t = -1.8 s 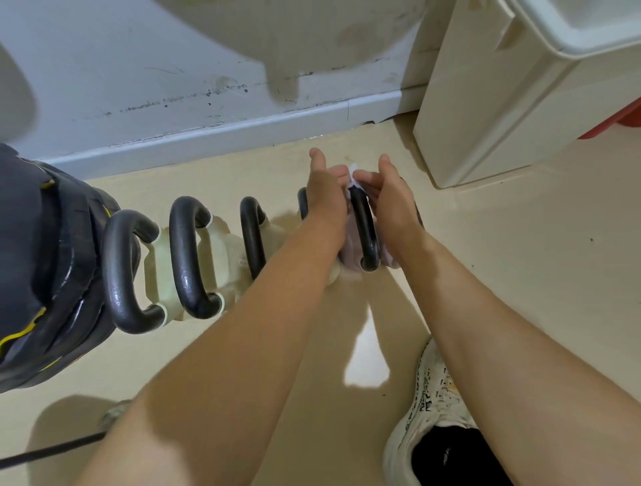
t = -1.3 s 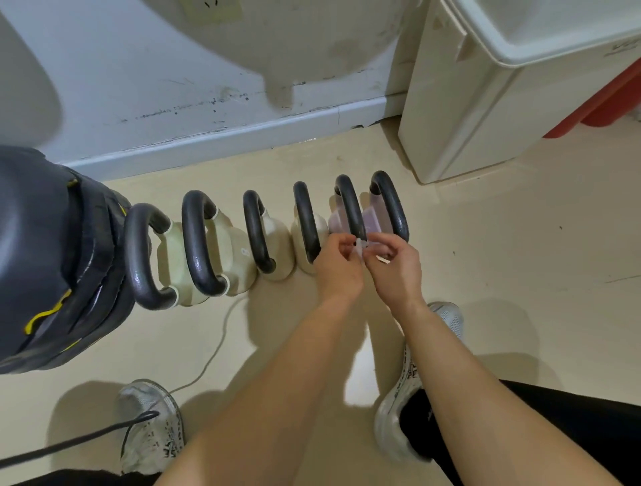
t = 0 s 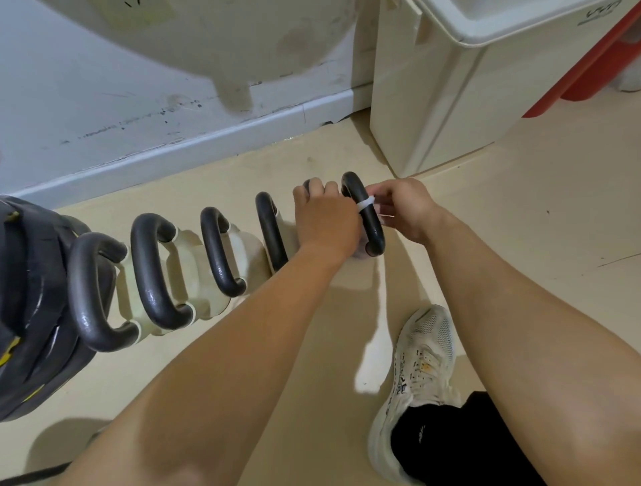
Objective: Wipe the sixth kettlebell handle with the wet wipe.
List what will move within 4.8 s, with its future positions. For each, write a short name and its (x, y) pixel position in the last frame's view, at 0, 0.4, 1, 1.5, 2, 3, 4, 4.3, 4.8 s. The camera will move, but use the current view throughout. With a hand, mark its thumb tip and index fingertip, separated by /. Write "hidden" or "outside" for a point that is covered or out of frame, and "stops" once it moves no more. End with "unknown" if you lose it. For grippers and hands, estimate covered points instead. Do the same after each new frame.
white wet wipe: (366, 202) (363, 203) (363, 206) (359, 210) (363, 207) (374, 197) (357, 185) (374, 214) (375, 221)
left hand: (347, 210)/(342, 213) (347, 195)/(344, 186) (340, 204)/(341, 207) (352, 209)/(344, 190) (348, 209)/(337, 211) (363, 199)/(365, 176) (348, 170)/(350, 174) (370, 206)/(373, 211) (373, 220)/(374, 224)
right hand: (377, 198)/(361, 200) (370, 192)/(352, 200) (385, 222)/(362, 220) (380, 220)/(382, 222) (372, 219)/(362, 226) (386, 182)/(387, 173) (362, 183)/(358, 182) (378, 216)/(376, 217) (381, 225)/(379, 225)

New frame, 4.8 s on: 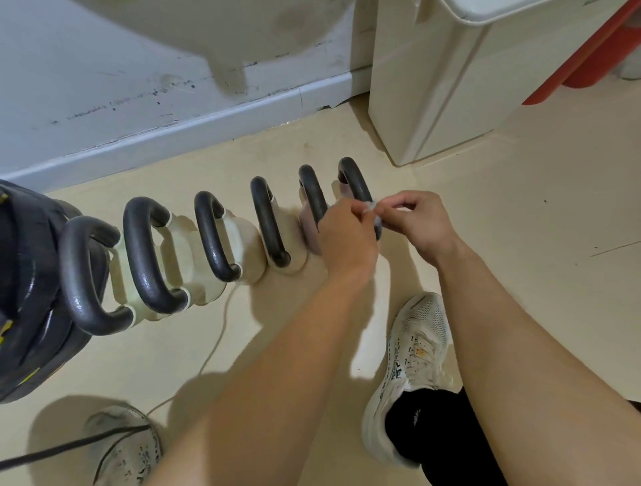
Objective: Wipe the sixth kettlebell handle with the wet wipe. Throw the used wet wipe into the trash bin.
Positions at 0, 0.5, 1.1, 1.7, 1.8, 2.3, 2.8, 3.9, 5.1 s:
white wet wipe: (372, 207) (373, 243) (372, 238) (359, 176) (353, 164) (342, 159) (363, 176) (386, 227) (262, 231)
left hand: (370, 205)/(370, 210) (375, 249)/(368, 245) (366, 242)/(367, 240) (348, 170)/(355, 172) (346, 153)/(348, 156) (332, 164)/(338, 163) (360, 176)/(361, 175) (375, 234)/(377, 226) (259, 235)/(262, 204)
right hand: (377, 212)/(376, 212) (380, 245)/(384, 235) (383, 245)/(385, 232) (364, 181)/(365, 174) (365, 166)/(359, 162) (359, 169)/(348, 168) (371, 182)/(362, 174) (379, 238)/(383, 233) (273, 210)/(258, 202)

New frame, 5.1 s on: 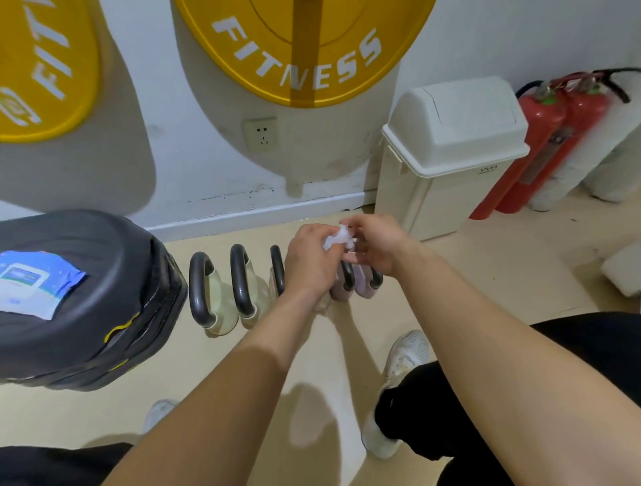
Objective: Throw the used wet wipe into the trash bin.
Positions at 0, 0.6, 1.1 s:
white wet wipe: (340, 238) (432, 171) (498, 114)
white trash bin swing lid: (475, 115) (475, 115) (473, 93)
left hand: (341, 237)/(340, 230) (428, 169)/(414, 158) (459, 134)/(451, 123)
right hand: (346, 231)/(339, 228) (434, 161)/(434, 157) (499, 111)/(499, 103)

